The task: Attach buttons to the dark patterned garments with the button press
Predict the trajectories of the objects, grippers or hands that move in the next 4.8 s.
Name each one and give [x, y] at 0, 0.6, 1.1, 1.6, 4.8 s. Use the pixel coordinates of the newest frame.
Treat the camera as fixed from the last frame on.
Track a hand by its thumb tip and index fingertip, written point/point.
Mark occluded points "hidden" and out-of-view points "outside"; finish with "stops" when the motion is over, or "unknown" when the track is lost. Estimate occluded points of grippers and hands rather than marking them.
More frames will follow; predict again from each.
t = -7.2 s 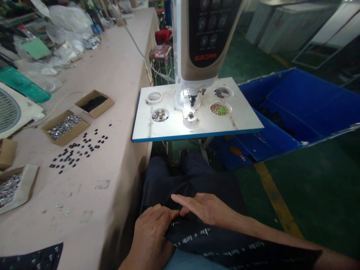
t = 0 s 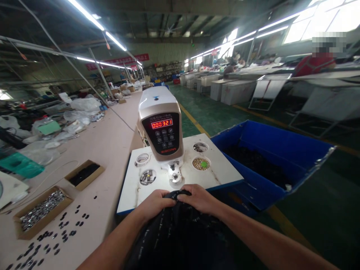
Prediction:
dark patterned garment: [177, 229] [173, 197] [174, 193] [174, 195] hidden
left hand: [176, 207]/[178, 207] [174, 176]/[174, 177] [175, 174]/[174, 175] [174, 175]/[172, 178] outside
right hand: [179, 200]/[181, 202] [177, 171]/[178, 173] [176, 170]/[177, 173] [176, 168]/[176, 171] unknown

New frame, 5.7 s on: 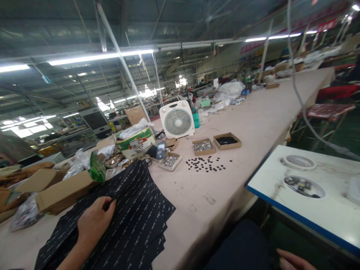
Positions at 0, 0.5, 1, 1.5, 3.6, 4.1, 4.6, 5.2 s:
dark patterned garment: [115, 221] [190, 234] outside outside hidden hidden outside outside
small black button: hidden hidden hidden hidden [226, 169] [226, 169] [244, 203] outside
left hand: [114, 201]/[111, 203] [165, 221]/[159, 223] outside/[238, 248] [254, 234]/[259, 237] unknown

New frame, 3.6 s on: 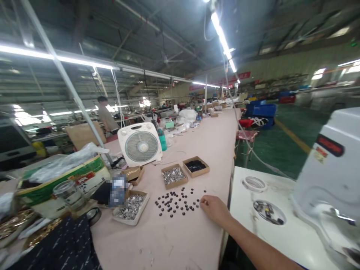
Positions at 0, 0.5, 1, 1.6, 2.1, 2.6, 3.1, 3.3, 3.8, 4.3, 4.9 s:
small black button: [200, 202] [199, 202] [230, 256] outside outside outside hidden hidden hidden hidden hidden
right hand: [203, 202]/[201, 204] [204, 200]/[202, 204] [233, 251]/[229, 249] outside outside unknown

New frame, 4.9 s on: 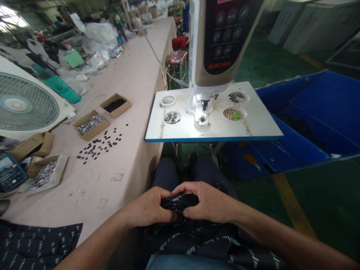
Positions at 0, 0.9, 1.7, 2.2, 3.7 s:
left hand: [174, 219]/[172, 217] [175, 212]/[172, 213] [178, 209]/[174, 211] stops
right hand: [188, 215]/[172, 196] [186, 208]/[172, 192] [185, 210]/[174, 191] [187, 209]/[174, 193] [186, 207]/[175, 185]

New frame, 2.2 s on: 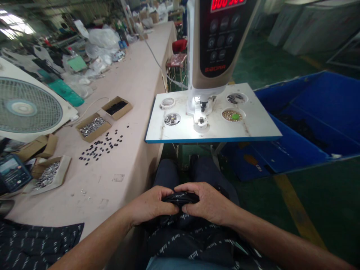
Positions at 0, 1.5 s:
right hand: [186, 209]/[173, 193] [185, 207]/[175, 185]

